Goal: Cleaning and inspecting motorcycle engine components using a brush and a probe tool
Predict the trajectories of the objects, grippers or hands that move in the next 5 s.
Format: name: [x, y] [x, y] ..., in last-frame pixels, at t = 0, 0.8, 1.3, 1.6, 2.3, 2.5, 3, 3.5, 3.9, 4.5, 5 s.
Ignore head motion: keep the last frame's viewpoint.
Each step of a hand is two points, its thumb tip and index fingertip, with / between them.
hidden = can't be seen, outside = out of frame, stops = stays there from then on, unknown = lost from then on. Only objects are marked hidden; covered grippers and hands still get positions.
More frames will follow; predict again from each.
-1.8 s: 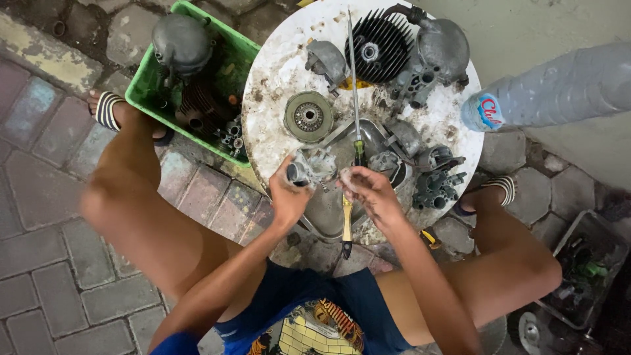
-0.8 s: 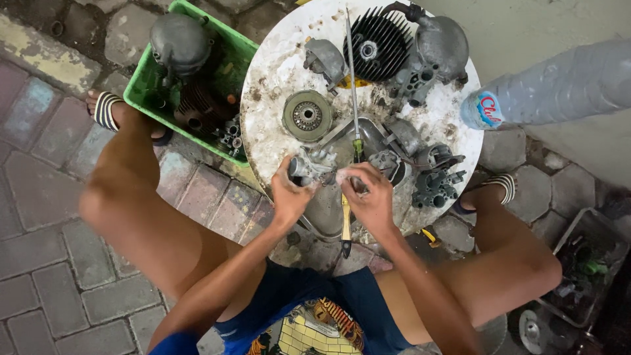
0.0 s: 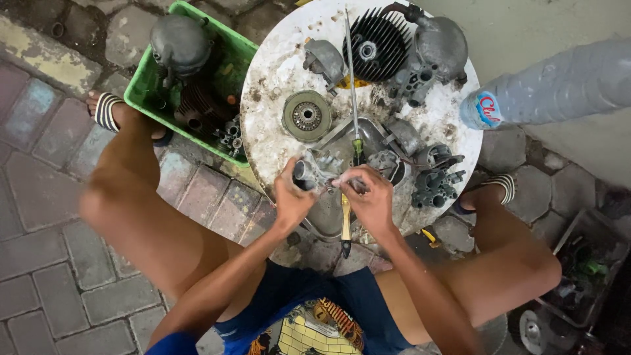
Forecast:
gray metal carburetor body: [313, 172] [319, 174] [321, 174] [323, 175] [325, 176] [326, 177] [328, 181] [327, 182] [328, 181] [331, 181] [325, 176]
left hand: [333, 190]/[315, 162] [332, 191]/[315, 157] [327, 193]/[319, 159] [327, 197]/[321, 165] [327, 197]/[320, 159] [323, 201]/[321, 165] [327, 203]/[327, 166] [327, 201]/[326, 162] [333, 199]/[331, 160] [327, 201]/[331, 167] [328, 195]/[321, 160]
right hand: [338, 182]/[344, 182] [362, 176]/[357, 167] [365, 172]/[364, 161] [373, 165]/[362, 161] [368, 167]/[361, 161] [369, 170]/[360, 164] [362, 170]/[356, 164] [363, 168]/[359, 164] [360, 168]/[357, 162] [365, 177]/[358, 173] [358, 174]/[355, 165]

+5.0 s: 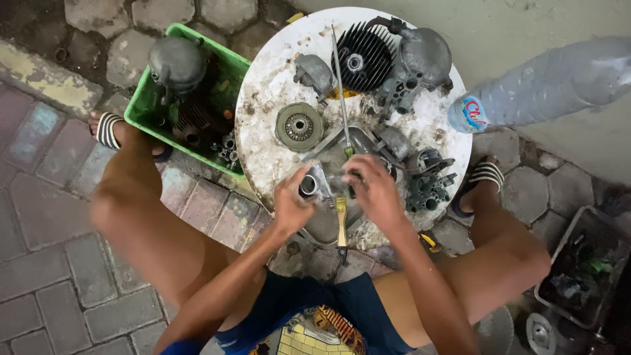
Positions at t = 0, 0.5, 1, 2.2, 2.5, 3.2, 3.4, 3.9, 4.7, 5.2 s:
gray metal carburetor body: [317, 183] [305, 176] [302, 175] [305, 176] [305, 177] [305, 177] [306, 178] [307, 181] stops
left hand: [322, 201]/[313, 168] [311, 195]/[302, 161] [306, 193]/[296, 157] [310, 192]/[298, 158] [310, 190]/[297, 159] [311, 190]/[295, 158] [314, 193]/[299, 162] [314, 194]/[302, 166] [317, 197]/[302, 174] [318, 194]/[303, 169]
right hand: [349, 180]/[346, 170] [334, 189]/[340, 187] [329, 183]/[335, 176] [335, 182]/[334, 191] [337, 181]/[335, 186] [333, 187]/[336, 184] stops

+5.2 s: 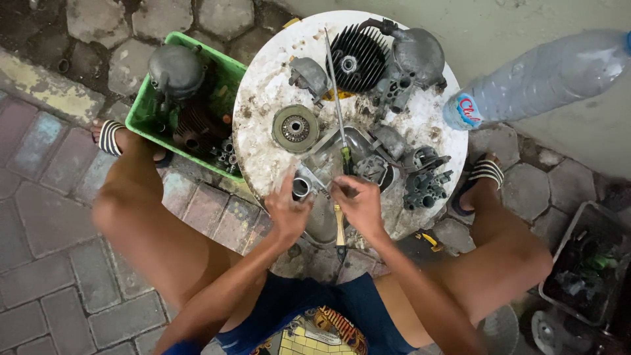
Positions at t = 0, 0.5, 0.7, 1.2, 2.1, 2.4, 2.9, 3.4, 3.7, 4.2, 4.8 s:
gray metal carburetor body: [307, 182] [307, 184] [307, 184] [319, 176] [322, 182] [296, 169] [304, 166] [308, 167] [291, 163] [270, 156] [267, 155]
long screwdriver with green and black handle: [338, 108] [338, 108] [338, 108] [338, 108] [338, 108] [338, 108] [330, 105] [332, 82] [343, 107] [364, 166] [367, 175]
left hand: [315, 195]/[299, 170] [312, 196]/[295, 175] [314, 198]/[297, 176] [317, 194]/[304, 170] [341, 216]/[315, 153] [310, 181]/[303, 178] [321, 180]/[297, 178] [306, 180]/[295, 183] [294, 177]/[281, 172] [277, 168]/[258, 162] [275, 169]/[245, 150]
right hand: [332, 188]/[329, 186] [333, 186]/[330, 185] [336, 192]/[335, 183] [320, 197]/[330, 178] [314, 206]/[335, 174] [329, 165]/[328, 160] [330, 150]/[344, 150] [336, 152]/[341, 143] [377, 170]/[377, 160] [405, 185]/[418, 179] [412, 188]/[427, 187]

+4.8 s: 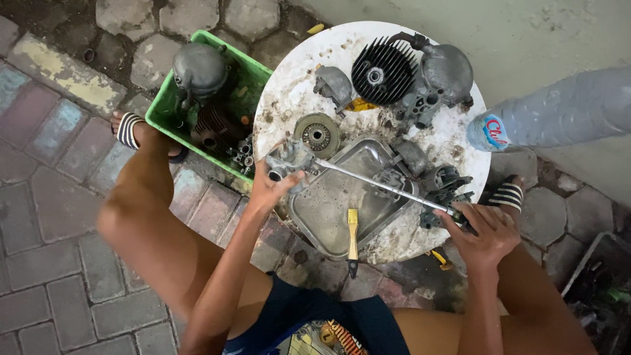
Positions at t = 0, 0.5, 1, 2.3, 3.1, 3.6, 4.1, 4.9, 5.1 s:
long screwdriver with green and black handle: [392, 190] [395, 191] [396, 192] [400, 193] [410, 178] [413, 187] stops
left hand: [298, 176]/[266, 153] [302, 179]/[266, 155] [304, 180]/[267, 153] [314, 185]/[303, 151] [305, 168]/[279, 135] [303, 175]/[270, 146] [306, 173]/[270, 147] [309, 177]/[300, 144] [307, 177]/[274, 149]
right hand: [438, 207]/[454, 208] [439, 208]/[456, 210] [442, 211]/[458, 208] [460, 224]/[463, 206] [463, 207]/[466, 191] [462, 205]/[472, 200] [472, 204]/[474, 200] [479, 209]/[478, 205] [478, 208]/[476, 204]

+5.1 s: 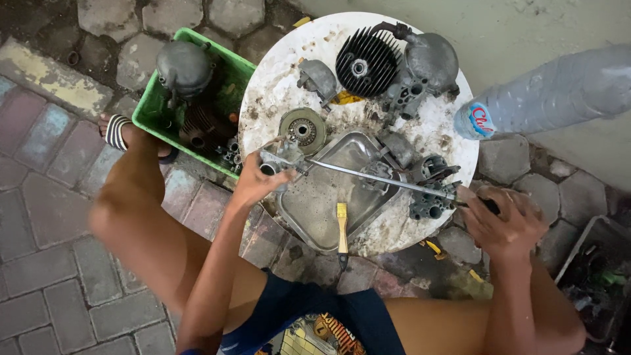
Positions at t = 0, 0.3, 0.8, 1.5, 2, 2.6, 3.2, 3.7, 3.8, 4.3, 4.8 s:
long screwdriver with green and black handle: [397, 183] [398, 183] [398, 184] [392, 187] [386, 189] [384, 191] [394, 187] stops
left hand: [293, 173]/[260, 146] [292, 174]/[262, 147] [298, 177]/[287, 142] [300, 178]/[276, 135] [296, 175]/[274, 134] [288, 175]/[275, 134] [294, 173]/[280, 134] [296, 173]/[281, 132] [295, 172]/[282, 129] stops
right hand: [464, 198]/[462, 194] [465, 197]/[461, 193] [462, 200]/[461, 196] [450, 208]/[457, 199] [438, 218]/[446, 204] [433, 216]/[439, 195] [443, 211]/[457, 198] [444, 220]/[455, 200] [443, 218]/[455, 202] [442, 221]/[452, 203] [440, 221]/[444, 204]

